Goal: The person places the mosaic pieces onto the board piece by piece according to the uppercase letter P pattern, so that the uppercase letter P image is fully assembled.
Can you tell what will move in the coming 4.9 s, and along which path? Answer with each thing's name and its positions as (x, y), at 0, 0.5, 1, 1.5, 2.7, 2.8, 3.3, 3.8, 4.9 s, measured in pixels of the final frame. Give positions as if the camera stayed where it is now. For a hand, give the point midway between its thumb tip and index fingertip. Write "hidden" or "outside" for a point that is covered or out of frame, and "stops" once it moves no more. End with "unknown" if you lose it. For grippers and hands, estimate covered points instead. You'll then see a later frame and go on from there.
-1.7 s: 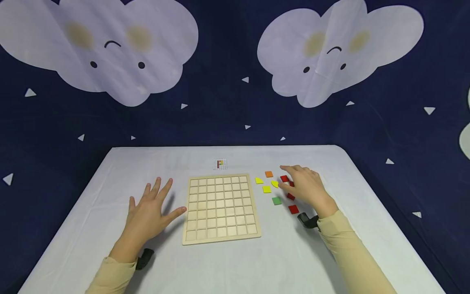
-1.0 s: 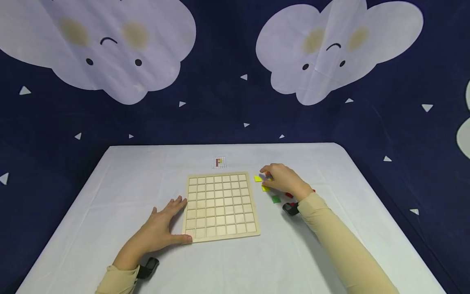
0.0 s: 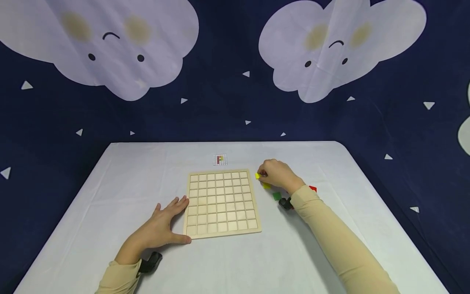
yellow mosaic tile: (258, 176) (257, 176) (246, 175) (231, 180) (227, 182) stops
right hand: (260, 179) (261, 180) (248, 179) (233, 184) (230, 186) stops

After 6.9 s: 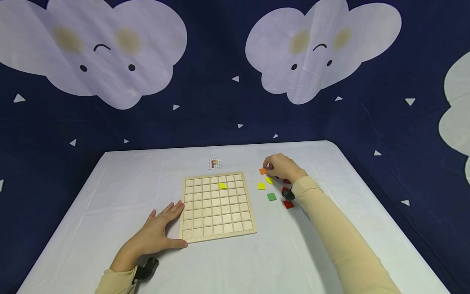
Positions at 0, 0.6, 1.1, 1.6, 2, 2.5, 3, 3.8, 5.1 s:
orange square mosaic tile: (263, 171) (262, 171) (263, 171) (262, 171) (256, 169) (245, 169) (232, 172) (218, 181) (213, 186)
right hand: (266, 171) (266, 172) (267, 173) (266, 174) (260, 171) (249, 170) (236, 174) (221, 184) (218, 188)

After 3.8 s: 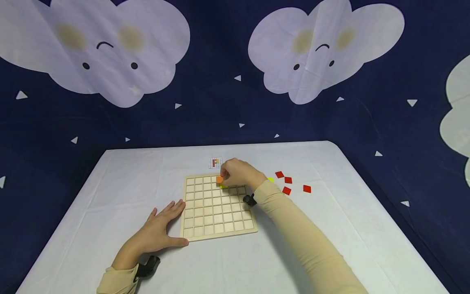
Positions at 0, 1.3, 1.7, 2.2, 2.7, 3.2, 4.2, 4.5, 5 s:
right hand: (223, 183) (219, 187) (219, 187) (219, 187) (218, 188) (217, 188) (256, 170) (273, 171) (280, 174)

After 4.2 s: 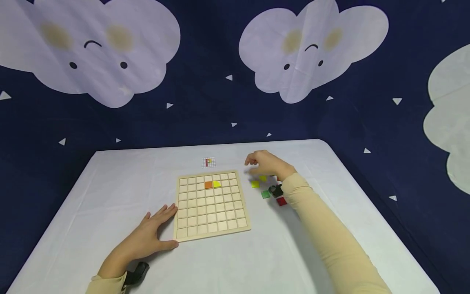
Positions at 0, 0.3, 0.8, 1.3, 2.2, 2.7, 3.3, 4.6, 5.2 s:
red square mosaic tile: (272, 173) (272, 173) (272, 172) (271, 172) (271, 171) (270, 171) (269, 170) (238, 166) (224, 168)
right hand: (248, 169) (265, 170) (273, 172) (273, 172) (273, 172) (272, 172) (272, 172) (241, 168) (227, 170)

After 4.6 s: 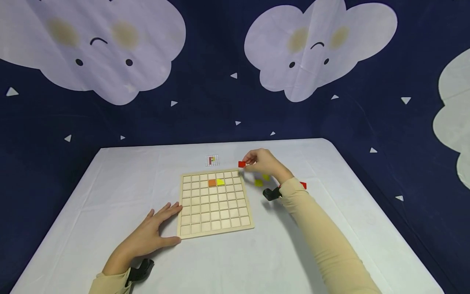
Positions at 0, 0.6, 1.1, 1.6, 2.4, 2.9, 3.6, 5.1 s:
red square mosaic tile: (242, 164) (228, 166) (219, 169) (214, 172) (207, 178) (204, 183) stops
right hand: (245, 167) (231, 168) (222, 171) (216, 175) (210, 180) (207, 184) stops

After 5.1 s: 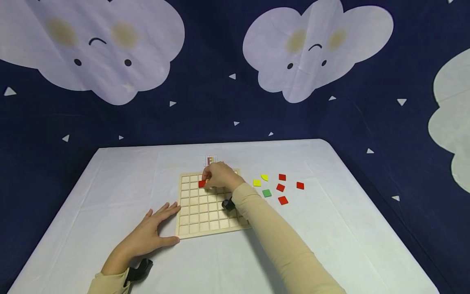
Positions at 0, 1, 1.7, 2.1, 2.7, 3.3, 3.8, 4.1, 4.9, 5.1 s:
right hand: (205, 186) (204, 186) (215, 175) (249, 164) (280, 165) (286, 176) stops

